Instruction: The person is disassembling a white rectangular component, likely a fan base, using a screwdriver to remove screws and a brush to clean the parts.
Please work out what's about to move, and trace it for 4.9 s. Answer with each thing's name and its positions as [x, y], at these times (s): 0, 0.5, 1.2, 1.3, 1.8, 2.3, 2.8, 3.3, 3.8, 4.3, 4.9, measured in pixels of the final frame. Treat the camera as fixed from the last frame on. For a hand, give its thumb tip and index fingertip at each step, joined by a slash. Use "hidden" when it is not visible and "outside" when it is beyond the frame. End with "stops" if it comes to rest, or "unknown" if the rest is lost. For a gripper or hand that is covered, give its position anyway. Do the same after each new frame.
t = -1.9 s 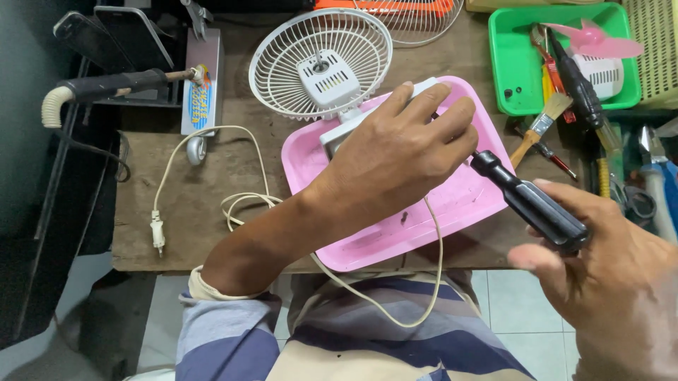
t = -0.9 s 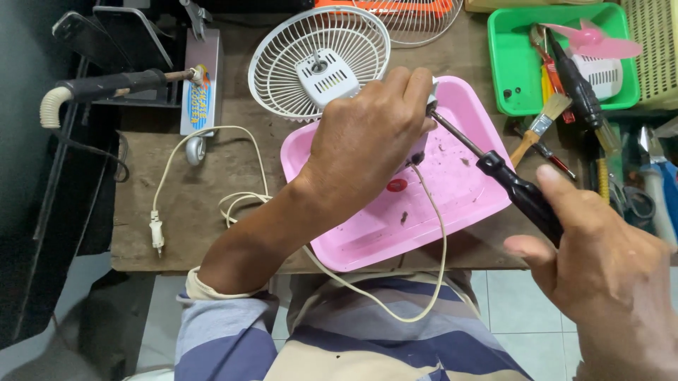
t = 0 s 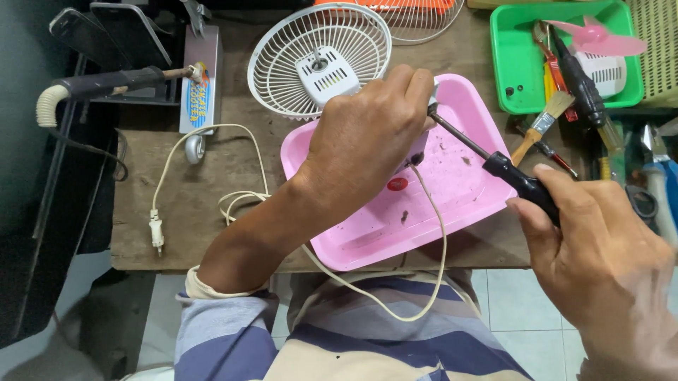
left hand: [430, 118]/[406, 105] [429, 123]/[408, 107] [428, 105]/[425, 131] [427, 102]/[425, 131] [407, 97]/[424, 107] [413, 98]/[429, 104] [407, 102]/[430, 105] [406, 105]/[426, 111] [409, 109]/[420, 114] [405, 113]/[420, 122] [411, 118]/[420, 123]
right hand: [516, 203]/[544, 166] [502, 209]/[516, 191] [499, 249]/[577, 172] [500, 246]/[559, 171] [544, 205]/[509, 199] [506, 202]/[535, 174] [508, 195]/[540, 159] [523, 170]/[520, 166] [517, 173]/[530, 161] [515, 186]/[537, 154] [513, 183]/[526, 164]

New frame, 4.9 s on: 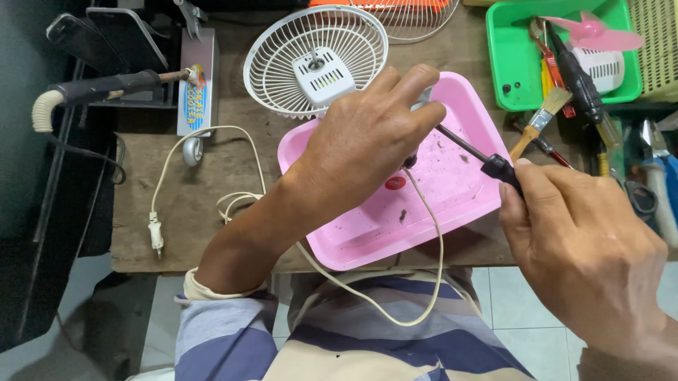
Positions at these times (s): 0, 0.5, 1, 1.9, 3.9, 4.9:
black-handled screwdriver: [507, 175] [503, 170] [528, 177] [511, 170] [485, 142] [440, 170]
white desk fan with rectangular base and cord: [344, 114] [344, 115] [344, 114] [345, 114] [384, 89] [356, 128]
left hand: [404, 118]/[414, 123] [406, 115]/[417, 123] [386, 121]/[418, 117] [389, 122]/[418, 121] [442, 208]/[442, 105] [350, 191]/[331, 161]
right hand: [507, 182]/[520, 163] [502, 178]/[510, 162] [524, 184]/[543, 168] [520, 183]/[516, 153] [483, 158]/[481, 134] [423, 182]/[436, 174]

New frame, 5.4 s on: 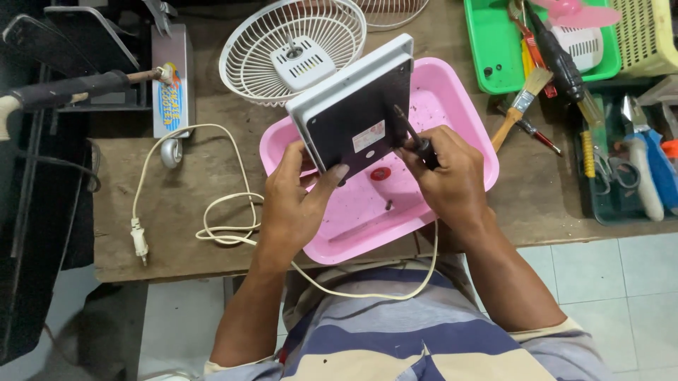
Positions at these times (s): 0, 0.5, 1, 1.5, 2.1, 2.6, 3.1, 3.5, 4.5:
black-handled screwdriver: [423, 147] [432, 134] [458, 133] [410, 235] [392, 235] [390, 229] [393, 222] [401, 222] [415, 206]
white desk fan with rectangular base and cord: [344, 104] [337, 80] [343, 91] [352, 114] [351, 113] [352, 112] [348, 105] [354, 106] [359, 100]
left hand: [347, 169]/[327, 148] [338, 154]/[321, 136] [343, 161]/[326, 143] [353, 172]/[338, 151] [352, 175]/[338, 156] [353, 175]/[335, 158] [355, 170]/[336, 149] [358, 172]/[338, 155] [368, 165]/[344, 150]
right hand: [401, 147]/[409, 145] [413, 132]/[419, 132] [446, 137]/[448, 117] [422, 237]/[394, 220] [401, 233]/[373, 220] [401, 228]/[374, 216] [395, 230]/[377, 203] [401, 217]/[371, 205] [430, 217]/[393, 182]

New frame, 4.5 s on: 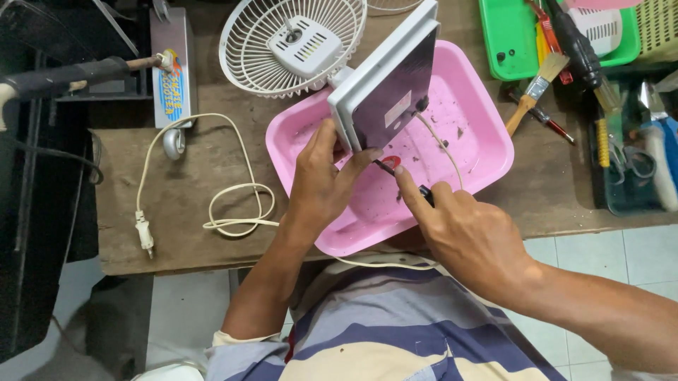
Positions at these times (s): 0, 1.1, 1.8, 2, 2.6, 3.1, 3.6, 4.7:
black-handled screwdriver: [425, 195] [420, 194] [419, 190] [421, 195] [424, 202] [419, 203] stops
white desk fan with rectangular base and cord: [368, 85] [369, 85] [365, 85] [365, 85] [365, 85] [364, 87] [362, 88] [354, 92]
left hand: [377, 153]/[351, 138] [379, 152]/[356, 148] [379, 190]/[393, 173] [382, 178]/[401, 169] [374, 181]/[339, 176] [355, 158]/[343, 127] [354, 159]/[343, 127] [393, 182]/[404, 188]
right hand: [441, 206]/[403, 171] [431, 207]/[409, 172] [439, 191]/[423, 174] [420, 204]/[421, 173] [450, 218]/[413, 221] [461, 230]/[431, 203] [434, 230]/[431, 209] [447, 251]/[447, 203]

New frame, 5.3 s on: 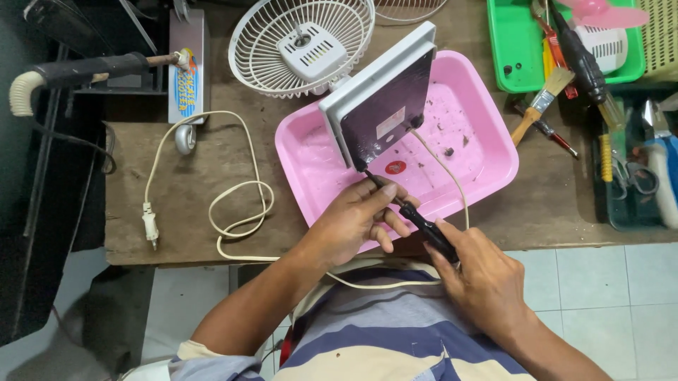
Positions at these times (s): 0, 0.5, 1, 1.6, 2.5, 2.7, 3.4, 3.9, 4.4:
black-handled screwdriver: [413, 216] [411, 216] [479, 200] [471, 171] [469, 169] [472, 177] [507, 109] [494, 99] [485, 101]
left hand: [393, 187]/[412, 200] [392, 186]/[408, 193] [375, 192]/[352, 210] [386, 143]/[354, 95] [377, 135]/[362, 121] [380, 140]/[362, 114] [341, 161]/[394, 140] [368, 162]/[368, 165] [365, 159]/[362, 172]
right hand: [432, 245]/[438, 222] [428, 247]/[434, 220] [495, 221]/[494, 202] [493, 188]/[485, 178] [493, 181]/[479, 170] [499, 191]/[486, 176] [498, 133]/[505, 126] [486, 120]/[493, 118] [478, 122]/[486, 118]

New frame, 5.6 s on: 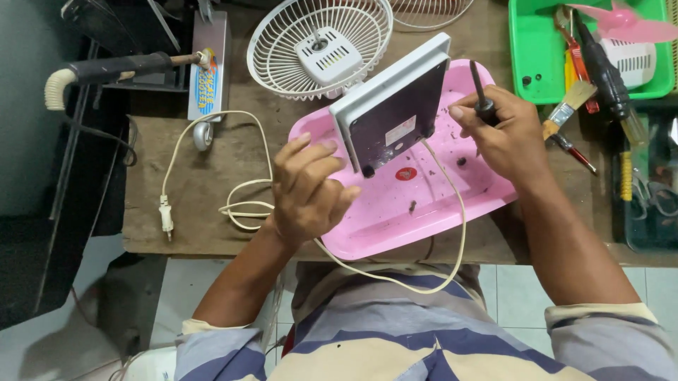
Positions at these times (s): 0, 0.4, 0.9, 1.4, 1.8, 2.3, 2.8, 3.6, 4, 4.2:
black-handled screwdriver: [484, 106] [468, 115] [498, 100] [511, 95] [572, 147] [568, 150] [574, 154] [591, 166] stops
wooden-handled paintbrush: [557, 119] [557, 119] [557, 119] [557, 119] [557, 119] [557, 119] [567, 105] [520, 151] [525, 154] [507, 171]
left hand: [365, 190]/[339, 190] [374, 137]/[337, 93] [299, 80]/[299, 118] [295, 85]/[291, 74] [334, 145]/[337, 115] [354, 155]/[352, 132] [355, 156]/[353, 131] [365, 160]/[361, 125] stops
right hand: [452, 112]/[455, 110] [438, 123]/[439, 103] [466, 107]/[471, 102] [494, 101]/[503, 87] [564, 171]/[574, 160] [560, 173]/[580, 159] [550, 141]/[535, 129] [486, 179]/[482, 155] [478, 173]/[468, 161] [467, 186]/[457, 176]

